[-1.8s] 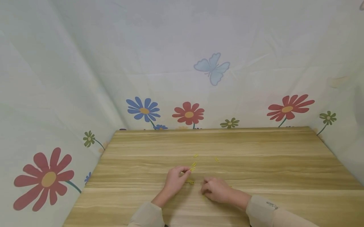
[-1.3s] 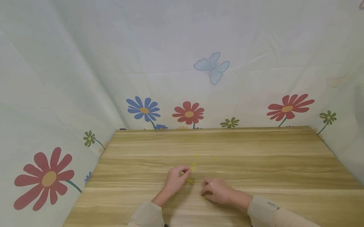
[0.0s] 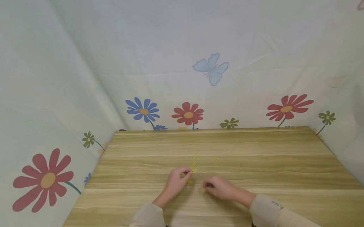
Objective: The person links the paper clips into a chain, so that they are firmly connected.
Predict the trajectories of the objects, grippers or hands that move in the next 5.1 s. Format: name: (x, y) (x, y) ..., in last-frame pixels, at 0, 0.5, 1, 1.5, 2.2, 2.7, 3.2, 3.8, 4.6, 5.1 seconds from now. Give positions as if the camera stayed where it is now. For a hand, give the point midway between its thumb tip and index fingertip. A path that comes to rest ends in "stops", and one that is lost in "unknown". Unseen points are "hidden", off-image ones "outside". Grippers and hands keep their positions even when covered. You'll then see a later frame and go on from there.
yellow paper clip chain: (190, 181) (192, 182) (196, 182) (199, 181) (200, 181) (199, 181) (198, 181) (200, 182) (204, 183) (206, 183)
yellow paper clip: (204, 190) (204, 178) (205, 172) (205, 171) (205, 171) (206, 172) (207, 172) (207, 173) (208, 174) (210, 175)
left hand: (189, 171) (190, 171) (194, 173) (197, 173) (197, 173) (196, 173) (195, 173) (197, 175) (203, 173) (205, 175)
right hand: (201, 187) (202, 175) (204, 168) (203, 167) (202, 167) (204, 168) (205, 169) (206, 171) stops

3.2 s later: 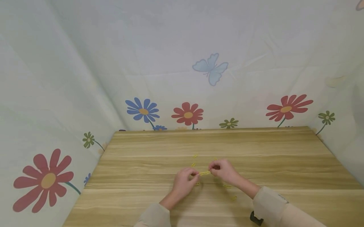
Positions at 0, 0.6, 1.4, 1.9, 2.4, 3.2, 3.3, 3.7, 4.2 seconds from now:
yellow paper clip chain: (198, 182) (200, 182) (204, 183) stops
left hand: (195, 173) (197, 175) (203, 173) (204, 176) stops
right hand: (205, 169) (205, 171) (205, 171) (207, 173) (219, 171) (225, 184) stops

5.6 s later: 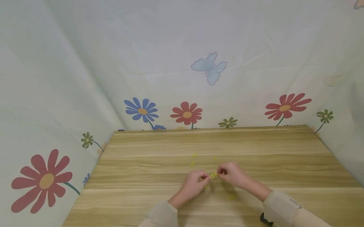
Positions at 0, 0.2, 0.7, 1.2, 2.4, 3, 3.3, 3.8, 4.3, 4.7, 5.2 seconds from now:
right hand: (214, 173) (213, 174) (212, 174) (213, 173) (213, 169) (214, 167) (213, 169) (214, 171) (222, 175) (226, 181) (224, 191)

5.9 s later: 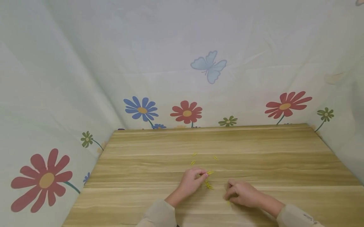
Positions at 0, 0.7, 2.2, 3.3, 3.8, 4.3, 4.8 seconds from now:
yellow paper clip: (229, 201) (228, 200) (218, 173) stops
right hand: (222, 198) (224, 197) (216, 172) (214, 172) (216, 170) stops

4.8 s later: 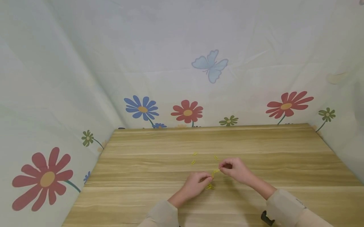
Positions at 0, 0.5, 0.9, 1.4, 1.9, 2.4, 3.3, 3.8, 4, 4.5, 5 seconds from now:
yellow paper clip: (217, 171) (216, 170) (215, 171) (215, 174) (212, 172) (210, 171) (208, 172) (208, 173) (208, 172) (208, 172) (207, 169)
left hand: (209, 177) (209, 173) (210, 171) (209, 173) (206, 171) (204, 170) (202, 172) (202, 172) (202, 172) (202, 172) (200, 169)
right hand: (215, 168) (214, 168) (213, 169) (213, 171) (216, 162) (215, 156) (212, 157) stops

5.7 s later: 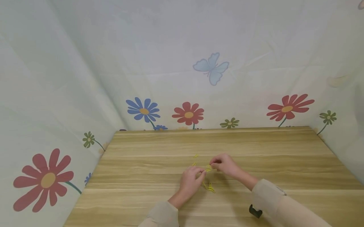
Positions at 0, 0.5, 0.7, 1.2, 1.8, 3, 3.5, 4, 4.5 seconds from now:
yellow paper clip: (209, 167) (208, 169) (209, 169) (211, 170) (211, 172) (210, 174) stops
right hand: (206, 163) (206, 166) (206, 166) (209, 167) (209, 168) (207, 171) (205, 171) stops

